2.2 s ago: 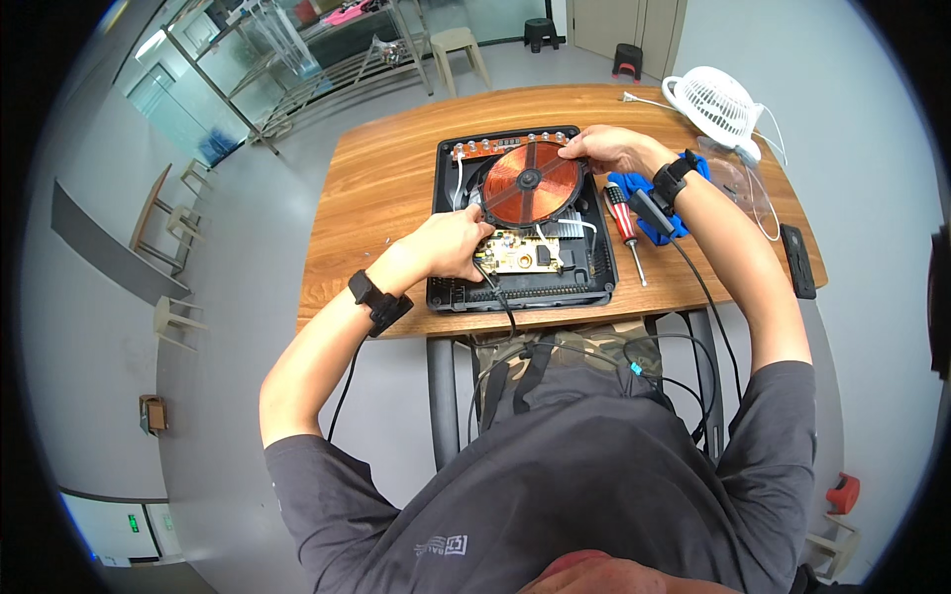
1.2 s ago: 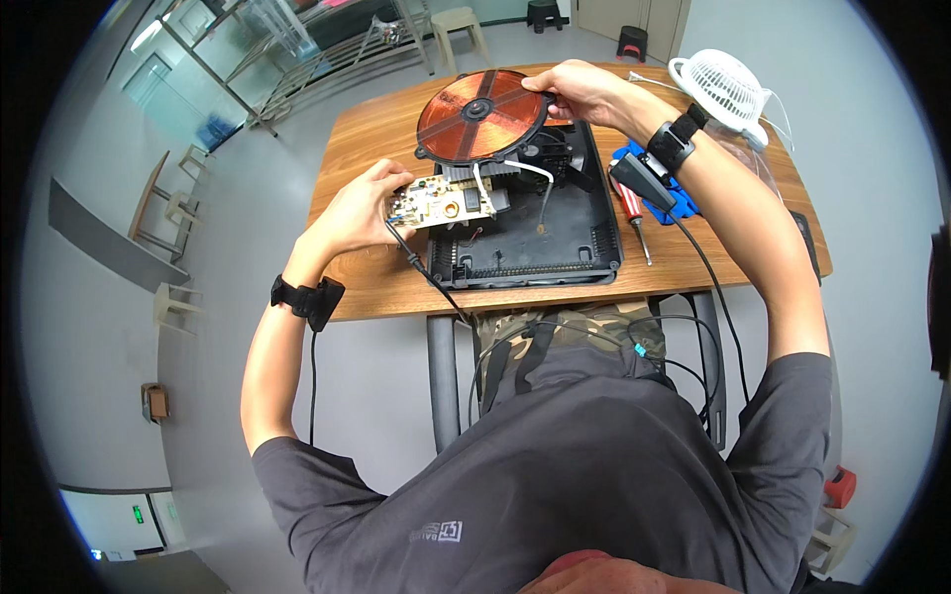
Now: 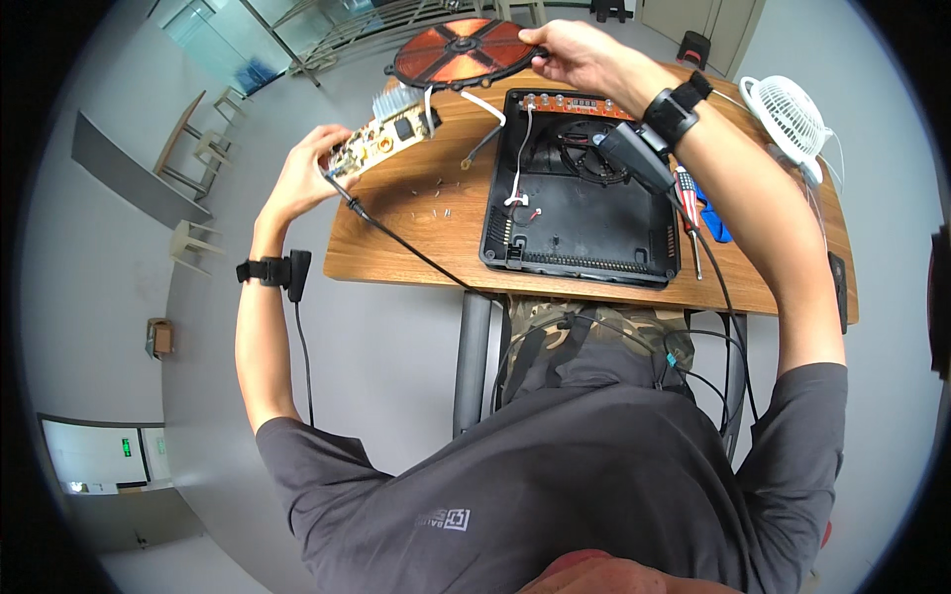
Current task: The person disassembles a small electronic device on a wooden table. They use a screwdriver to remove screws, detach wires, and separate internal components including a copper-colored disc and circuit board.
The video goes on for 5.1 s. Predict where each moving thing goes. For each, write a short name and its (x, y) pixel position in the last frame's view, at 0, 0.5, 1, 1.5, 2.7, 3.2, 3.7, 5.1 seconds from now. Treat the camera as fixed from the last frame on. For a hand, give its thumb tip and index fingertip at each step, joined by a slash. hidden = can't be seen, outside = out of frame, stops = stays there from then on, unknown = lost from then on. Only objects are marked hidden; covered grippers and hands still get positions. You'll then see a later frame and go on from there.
copper coil disc: (462, 50) (419, 118) (419, 147) (424, 155) stops
circuit board with heat sink: (380, 140) (377, 207) (377, 225) (380, 226) (377, 226) stops
red and white screwdriver: (688, 205) (688, 205) (688, 205) (688, 205) (688, 205) (688, 205) (692, 207) (718, 123)
left hand: (354, 178)/(350, 139) (360, 243)/(359, 201) (357, 259)/(362, 219) (360, 260)/(366, 217) (354, 270)/(363, 210) (366, 183)/(381, 151) (514, 170)/(525, 150) (561, 140)/(567, 136)
right hand: (523, 34)/(520, 42) (460, 99)/(457, 104) (453, 128)/(450, 130) (456, 138)/(453, 142) (448, 143)/(459, 148) (562, 79)/(564, 86) (665, 158)/(673, 156) (692, 87)/(713, 88)

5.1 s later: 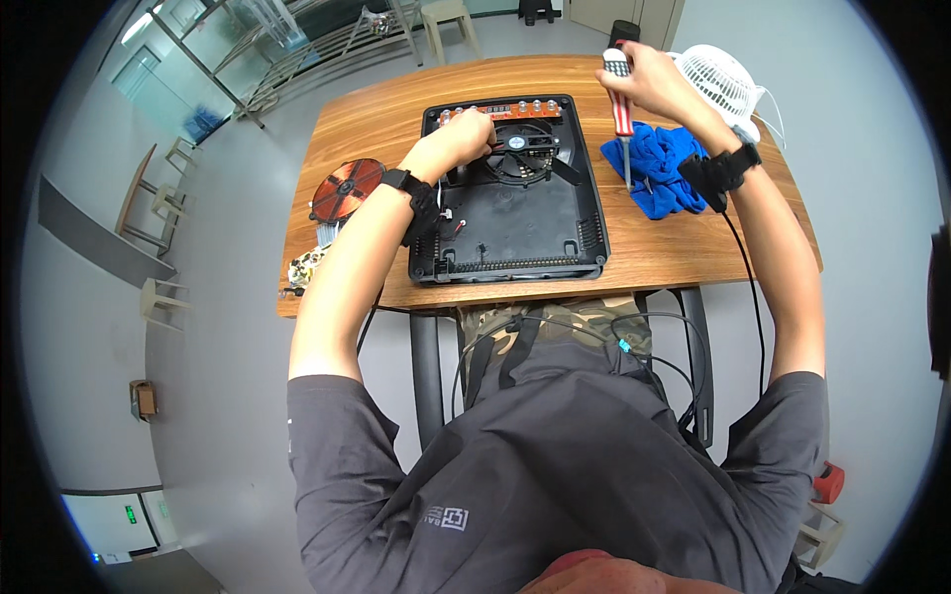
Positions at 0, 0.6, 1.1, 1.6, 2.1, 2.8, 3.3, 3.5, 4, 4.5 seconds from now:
red and white screwdriver: (620, 101) (557, 75) (563, 79) (561, 80) (560, 80) (559, 92) (564, 95) (560, 96) (553, 86) (550, 83)
left hand: (482, 150)/(488, 145) (482, 152)/(487, 146) (480, 150)/(485, 145) (478, 154)/(489, 147) (481, 152)/(491, 145) (484, 154)/(489, 146) (546, 101)/(539, 90) (542, 84)/(539, 82) (571, 95)/(554, 86) (570, 103)/(556, 101)
right hand: (597, 73)/(621, 68) (533, 61)/(554, 45) (543, 67)/(563, 52) (535, 67)/(563, 53) (538, 67)/(563, 56) (533, 63)/(549, 62) (532, 58)/(549, 57) (528, 60)/(540, 59) (540, 57)/(562, 57) (544, 60)/(559, 54)

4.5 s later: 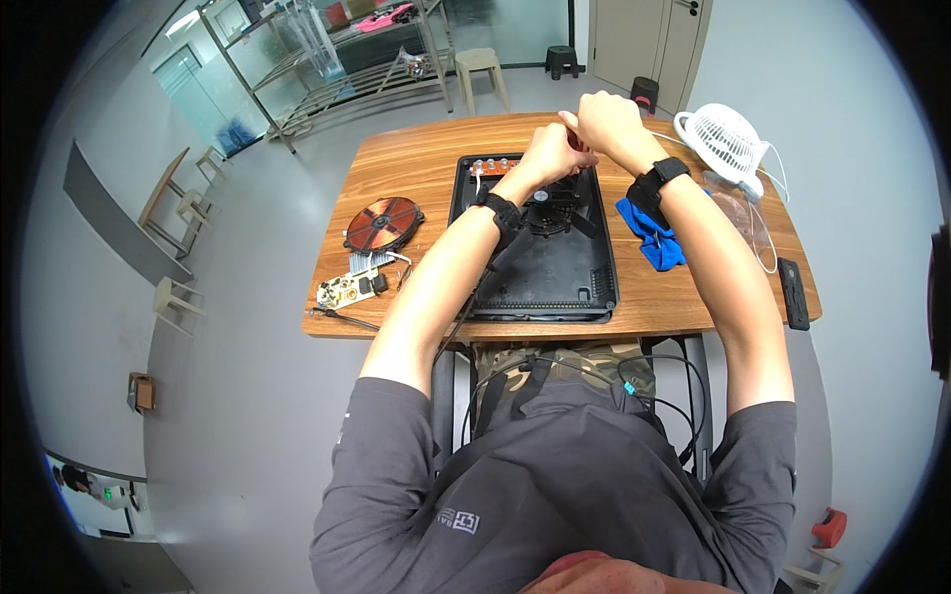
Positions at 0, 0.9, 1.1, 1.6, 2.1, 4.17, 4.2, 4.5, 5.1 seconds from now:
red and white screwdriver: (578, 144) (573, 151) (565, 142) (569, 127) (569, 131) (594, 141) stops
left hand: (593, 162)/(581, 159) (588, 163)/(583, 157) (584, 160)/(578, 158) (575, 157)/(571, 150) (579, 162)/(583, 161) (578, 144)/(585, 132) (577, 144)/(584, 133) (532, 145)/(533, 135) (511, 166)/(514, 160)
right hand: (573, 120)/(587, 115) (565, 122)/(576, 120) (566, 119)/(580, 124) (564, 125)/(581, 122) (563, 126)/(581, 121) (586, 134)/(601, 130) stops

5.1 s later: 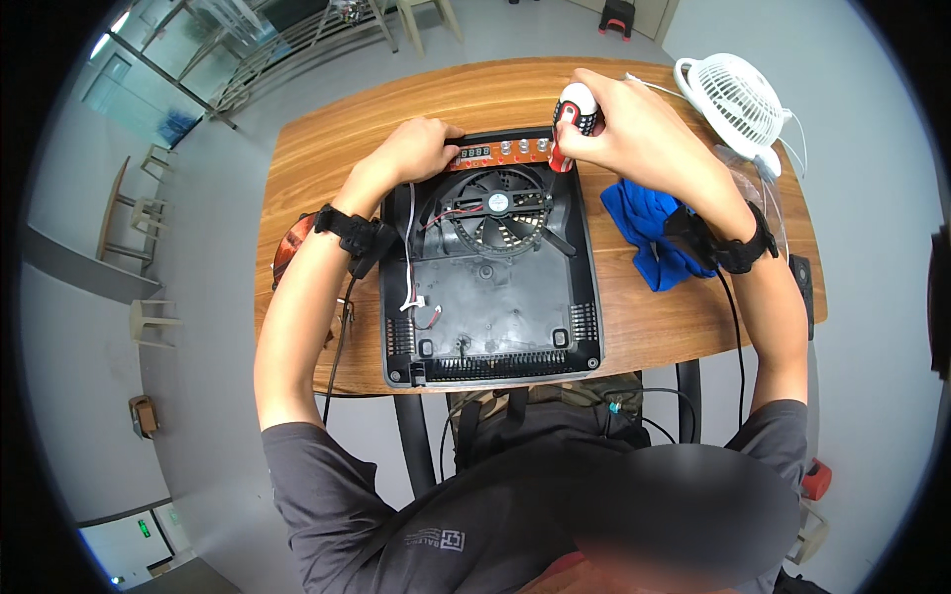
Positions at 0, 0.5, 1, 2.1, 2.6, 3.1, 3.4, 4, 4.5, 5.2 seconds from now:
red and white screwdriver: (569, 126) (562, 128) (562, 131) (553, 119) (564, 122) (564, 127) (566, 124) (569, 118) (560, 109) (501, 126)
left hand: (456, 149)/(460, 137) (516, 165)/(529, 138) (544, 106)/(574, 58) (564, 100)/(556, 73) (569, 101)/(565, 81) (528, 168)/(537, 155) (526, 192)/(538, 175) (539, 195)/(535, 187) (355, 197)/(352, 194) (365, 269)/(363, 265)
right hand: (565, 124)/(579, 112) (557, 139)/(570, 119) (560, 145)/(570, 130) (543, 135)/(553, 80) (548, 137)/(554, 101) (545, 138)/(564, 116) (546, 135)/(564, 111) (551, 130)/(567, 107) (539, 114)/(562, 99) (477, 142)/(502, 120)

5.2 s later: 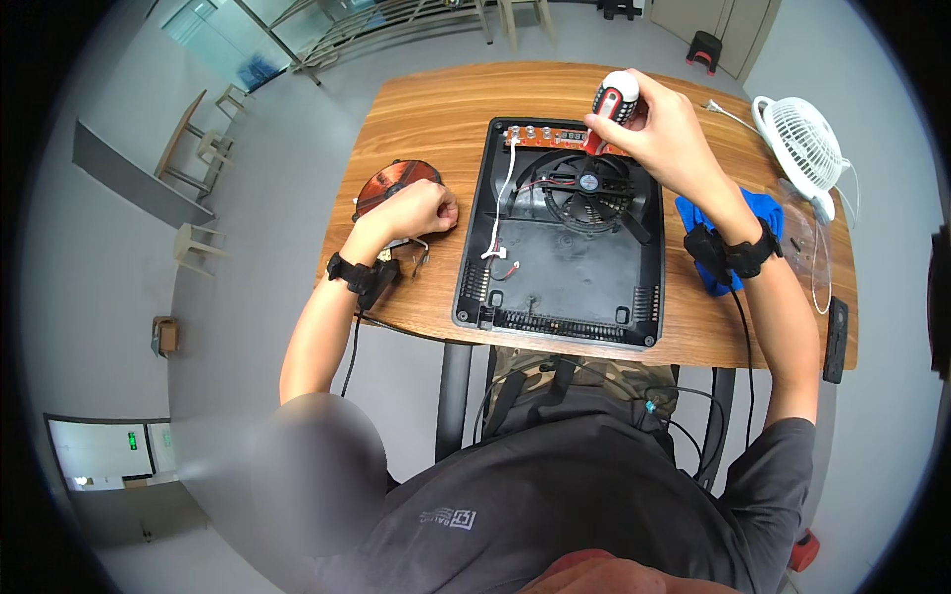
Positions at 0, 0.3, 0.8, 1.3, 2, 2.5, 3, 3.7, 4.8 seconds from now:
red and white screwdriver: (609, 111) (598, 114) (552, 112) (543, 115) stops
left hand: (446, 222)/(445, 218) (459, 216)/(456, 211) (459, 162)/(463, 153) (507, 107)/(524, 84) (532, 102)/(545, 74) stops
right hand: (589, 119)/(610, 108) (580, 120)/(599, 108) (531, 125)/(550, 106) (525, 126)/(542, 109) (525, 122)/(534, 103) stops

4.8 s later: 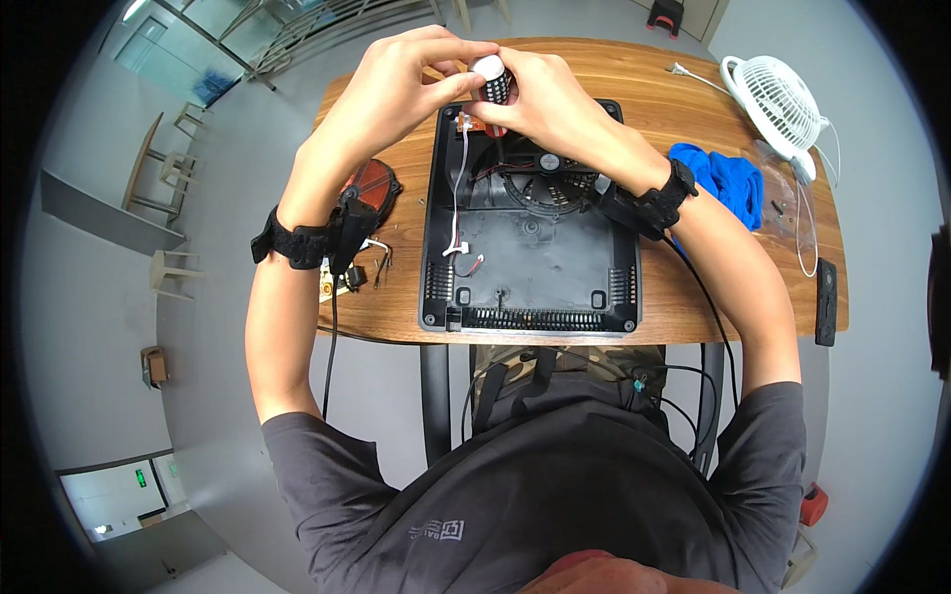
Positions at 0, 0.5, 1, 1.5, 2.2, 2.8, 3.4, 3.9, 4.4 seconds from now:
left hand: (476, 79)/(488, 49) (476, 77)/(487, 50) (478, 81)/(489, 50) (480, 82)/(492, 57) (486, 76)/(470, 63) (493, 75)/(462, 61) (498, 70)/(486, 57) (493, 73)/(447, 65) (489, 76)/(471, 66)
right hand: (475, 103)/(482, 78) (474, 103)/(482, 77) (474, 103)/(484, 76) (466, 119)/(477, 78) (472, 100)/(487, 76) (474, 92)/(479, 67) (488, 93)/(488, 72) (472, 93)/(483, 58) (473, 105)/(479, 74)

